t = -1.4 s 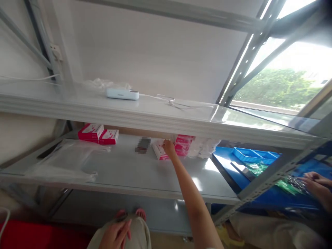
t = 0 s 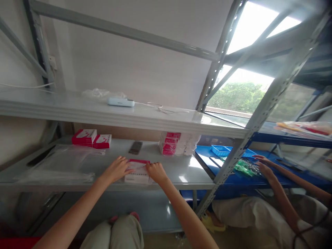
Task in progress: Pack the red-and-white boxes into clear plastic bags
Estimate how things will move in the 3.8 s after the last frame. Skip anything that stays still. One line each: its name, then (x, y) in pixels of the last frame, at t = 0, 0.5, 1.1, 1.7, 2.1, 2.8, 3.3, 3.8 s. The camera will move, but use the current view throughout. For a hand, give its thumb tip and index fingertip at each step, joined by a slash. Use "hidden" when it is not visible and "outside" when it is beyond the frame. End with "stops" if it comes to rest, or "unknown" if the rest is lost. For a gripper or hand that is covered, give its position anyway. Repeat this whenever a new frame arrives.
red-and-white box: (137, 172) (137, 172) (137, 172) (138, 170) (139, 165) stops
clear plastic bag: (137, 172) (137, 176) (137, 175) (138, 174) (140, 170) (141, 166) (140, 168) (144, 175)
left hand: (133, 170)/(129, 169) (122, 176)/(122, 174) (131, 191)/(134, 192) (123, 172)/(127, 166) (130, 159)/(130, 159) (136, 157)/(137, 159) (130, 153)/(132, 153) (127, 178)/(128, 165)
right hand: (149, 169)/(148, 170) (152, 179)/(154, 178) (143, 185)/(141, 185) (152, 170)/(153, 167) (151, 163)/(149, 163) (151, 161)/(148, 160) (150, 155)/(149, 156) (153, 171)/(152, 163)

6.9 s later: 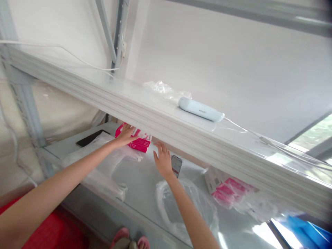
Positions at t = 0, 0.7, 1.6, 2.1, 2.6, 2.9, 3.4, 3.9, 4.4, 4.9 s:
clear plastic bag: (187, 211) (181, 221) outside (171, 217) (160, 191) (165, 198) (181, 215) (182, 220) (178, 236) (172, 224)
left hand: (139, 139)/(141, 132) (148, 231)/(152, 204) outside (152, 179)/(147, 180) unknown
right hand: (155, 155)/(152, 147) (181, 234)/(179, 225) outside (227, 206)/(218, 202) (172, 214)/(170, 202) (179, 227)/(171, 216) outside/(182, 227) outside/(200, 225) outside (197, 210)/(196, 203)

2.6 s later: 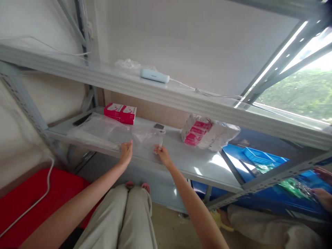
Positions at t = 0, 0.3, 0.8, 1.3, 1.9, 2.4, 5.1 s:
clear plastic bag: (146, 141) (148, 142) (158, 148) (159, 150) (157, 157) (156, 158) (153, 170)
right hand: (154, 150)/(153, 146) (157, 153)/(153, 151) (161, 160)/(159, 152) (175, 158)/(171, 151) (185, 176)/(180, 167) (172, 147)/(171, 144) (165, 160)/(168, 160)

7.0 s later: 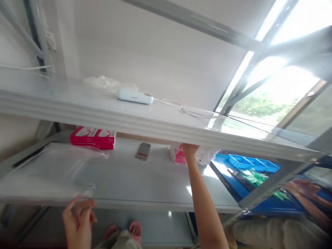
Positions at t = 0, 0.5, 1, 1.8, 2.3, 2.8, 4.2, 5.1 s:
red-and-white box: hidden hidden (167, 160) (144, 188) (146, 190) (145, 186) (144, 185) (144, 191)
clear plastic bag: hidden hidden (159, 152) (139, 173) (142, 174) (143, 176) (145, 182) (150, 181)

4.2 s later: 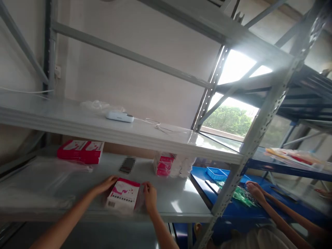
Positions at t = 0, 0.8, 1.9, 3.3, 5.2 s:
red-and-white box: (123, 194) (120, 196) (66, 175) (64, 145) (68, 148)
clear plastic bag: (127, 198) (132, 194) (140, 197) stops
left hand: (121, 178)/(120, 182) (110, 193)/(116, 187) (55, 190)/(50, 178) (55, 153)/(57, 150) (64, 149)/(64, 142)

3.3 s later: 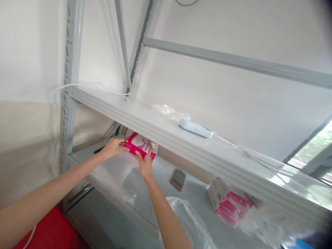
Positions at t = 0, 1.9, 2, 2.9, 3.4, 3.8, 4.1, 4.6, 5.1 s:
clear plastic bag: (189, 225) (189, 225) (189, 225) (198, 240) (164, 202) (170, 214) (174, 219) (179, 218) (161, 235)
left hand: (131, 149)/(131, 145) (131, 142)/(131, 135) (129, 139)/(129, 132) (150, 218)/(151, 216) (150, 217)/(152, 192) (178, 247)/(173, 228) (184, 245)/(175, 237) (167, 193)/(163, 191) (154, 199)/(151, 199)
right hand: (137, 149)/(148, 141) (138, 143)/(139, 142) (141, 146)/(143, 143) (184, 218)/(195, 215) (183, 222)/(175, 204) (203, 242)/(191, 218) (209, 245)/(196, 228) (257, 235)/(239, 231) outside/(199, 247)

